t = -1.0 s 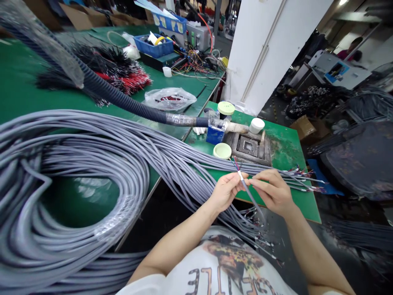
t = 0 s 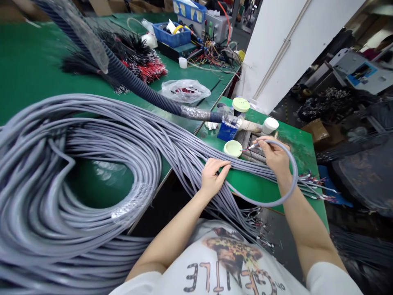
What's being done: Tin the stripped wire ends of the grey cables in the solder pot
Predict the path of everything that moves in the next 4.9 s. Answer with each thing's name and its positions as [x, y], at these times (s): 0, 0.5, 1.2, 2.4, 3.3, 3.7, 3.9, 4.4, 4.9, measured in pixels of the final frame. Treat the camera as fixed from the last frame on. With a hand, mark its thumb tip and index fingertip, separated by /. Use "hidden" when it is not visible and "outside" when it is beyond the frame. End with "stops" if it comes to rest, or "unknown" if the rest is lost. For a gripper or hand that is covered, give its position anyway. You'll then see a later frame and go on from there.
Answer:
grey cable with stripped wire ends: [294, 164] [288, 170] [269, 176] [271, 161] [275, 157] [294, 152] [282, 156] [268, 159] [295, 149]
left hand: [229, 167]/[231, 164] [242, 159]/[241, 157] [244, 158]/[239, 159] [218, 161]/[219, 161] stops
right hand: [261, 142]/[257, 141] [255, 145]/[251, 146] [248, 151]/[244, 151] [240, 135]/[238, 136] [244, 132]/[242, 135] [263, 129]/[260, 132] [249, 130]/[247, 132] [236, 133]/[234, 136] [272, 128]/[269, 130]

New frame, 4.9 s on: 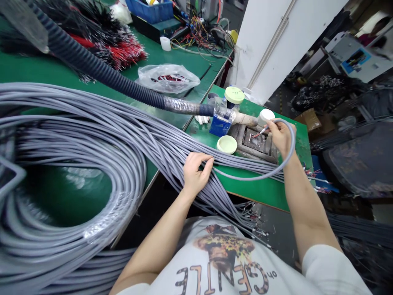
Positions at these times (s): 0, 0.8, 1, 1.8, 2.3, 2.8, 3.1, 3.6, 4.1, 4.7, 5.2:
grey cable with stripped wire ends: [293, 144] [281, 148] [289, 149] [272, 216] [269, 221] [267, 222] [268, 222] [272, 197] [267, 179] [264, 180] [271, 175]
left hand: [212, 160]/[212, 160] [213, 160]/[213, 160] [212, 160]/[212, 159] [273, 204]/[270, 215] [270, 207]/[269, 217] [257, 198]/[256, 197] [257, 197]/[254, 196] [257, 189]/[256, 188] [245, 175]/[246, 174] [230, 175]/[234, 173] [229, 176]/[233, 173]
right hand: [269, 122]/[266, 124] [266, 127]/[264, 130] [271, 128]/[267, 129] [276, 220]/[271, 217] [265, 222]/[262, 223] [265, 225]/[261, 226] [263, 225]/[259, 223] [262, 195]/[263, 194] [252, 169]/[251, 170] [232, 141]/[232, 142] [248, 137]/[249, 139]

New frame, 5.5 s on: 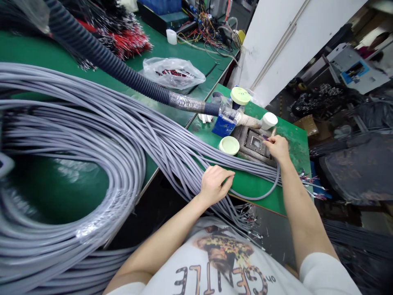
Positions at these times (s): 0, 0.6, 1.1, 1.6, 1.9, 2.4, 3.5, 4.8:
grey cable with stripped wire ends: [278, 177] [276, 180] [278, 200] [260, 203] [263, 207] [266, 214] [277, 211] [281, 228]
left hand: [232, 178]/[235, 176] [231, 178]/[234, 176] [239, 178]/[242, 174] [257, 194]/[257, 202] [259, 198]/[260, 207] [259, 202]/[262, 208] [268, 194]/[269, 194] [282, 207]/[276, 211]
right hand: [264, 142]/[266, 144] [261, 143]/[262, 146] [266, 166]/[264, 151] [258, 202]/[264, 178] [260, 206]/[267, 182] [262, 213]/[270, 187] [277, 218]/[272, 206] [280, 232]/[273, 223]

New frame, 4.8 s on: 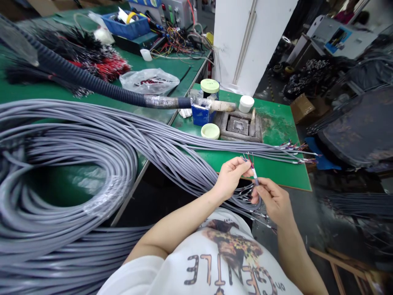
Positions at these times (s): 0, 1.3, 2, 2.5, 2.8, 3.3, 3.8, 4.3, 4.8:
grey cable with stripped wire ends: [257, 183] [260, 183] [255, 177] [251, 173] [250, 172] [249, 171] [241, 151] [248, 165] [250, 163]
left hand: [251, 162]/[250, 169] [255, 164]/[252, 168] [246, 158]/[247, 169] [245, 159]/[243, 165] [243, 158]/[242, 161] [241, 158]/[239, 160] [229, 151]/[229, 153] [226, 164]/[227, 164] [226, 165]/[227, 165]
right hand: [259, 188]/[254, 184] [261, 189]/[256, 185] [256, 176]/[253, 175] [252, 172]/[249, 172] [250, 171]/[248, 172] [245, 172]/[246, 167] [233, 151]/[234, 153] [215, 127]/[216, 129] [221, 124]/[223, 127]

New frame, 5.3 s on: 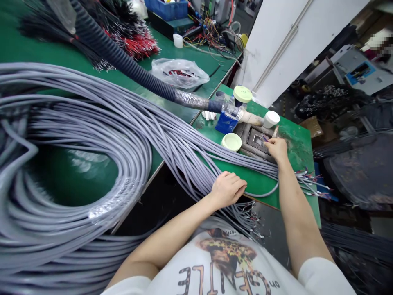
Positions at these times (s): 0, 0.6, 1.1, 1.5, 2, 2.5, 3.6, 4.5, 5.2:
grey cable with stripped wire ends: hidden hidden hidden [283, 184] [304, 219] [297, 241] [286, 225] [279, 227] [280, 211]
left hand: [245, 187]/[245, 185] [245, 186]/[245, 185] [263, 179]/[264, 176] [278, 177]/[279, 175] [285, 202]/[291, 190] [296, 209]/[292, 207] [296, 212]/[283, 207] [283, 214]/[273, 210] [280, 200]/[275, 198]

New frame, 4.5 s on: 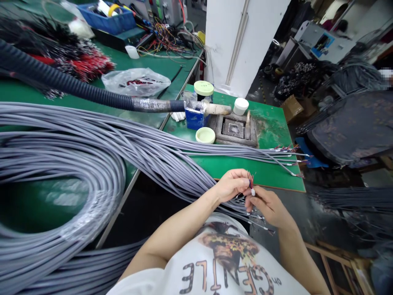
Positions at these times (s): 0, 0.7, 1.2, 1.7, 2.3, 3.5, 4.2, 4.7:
grey cable with stripped wire ends: [253, 197] [253, 182] [251, 189] [250, 184] [247, 175] [236, 157] [250, 152] [250, 152]
left hand: [250, 183]/[247, 183] [250, 173]/[248, 173] [245, 171]/[243, 172] [243, 169]/[240, 170] [237, 167]/[236, 167] [213, 167]/[219, 164] stops
right hand: [252, 198]/[246, 198] [253, 176]/[255, 176] [249, 175]/[251, 175] [246, 174]/[247, 172] [241, 167]/[243, 169] [208, 131]/[211, 134] [239, 126]/[241, 130] [239, 127]/[240, 130]

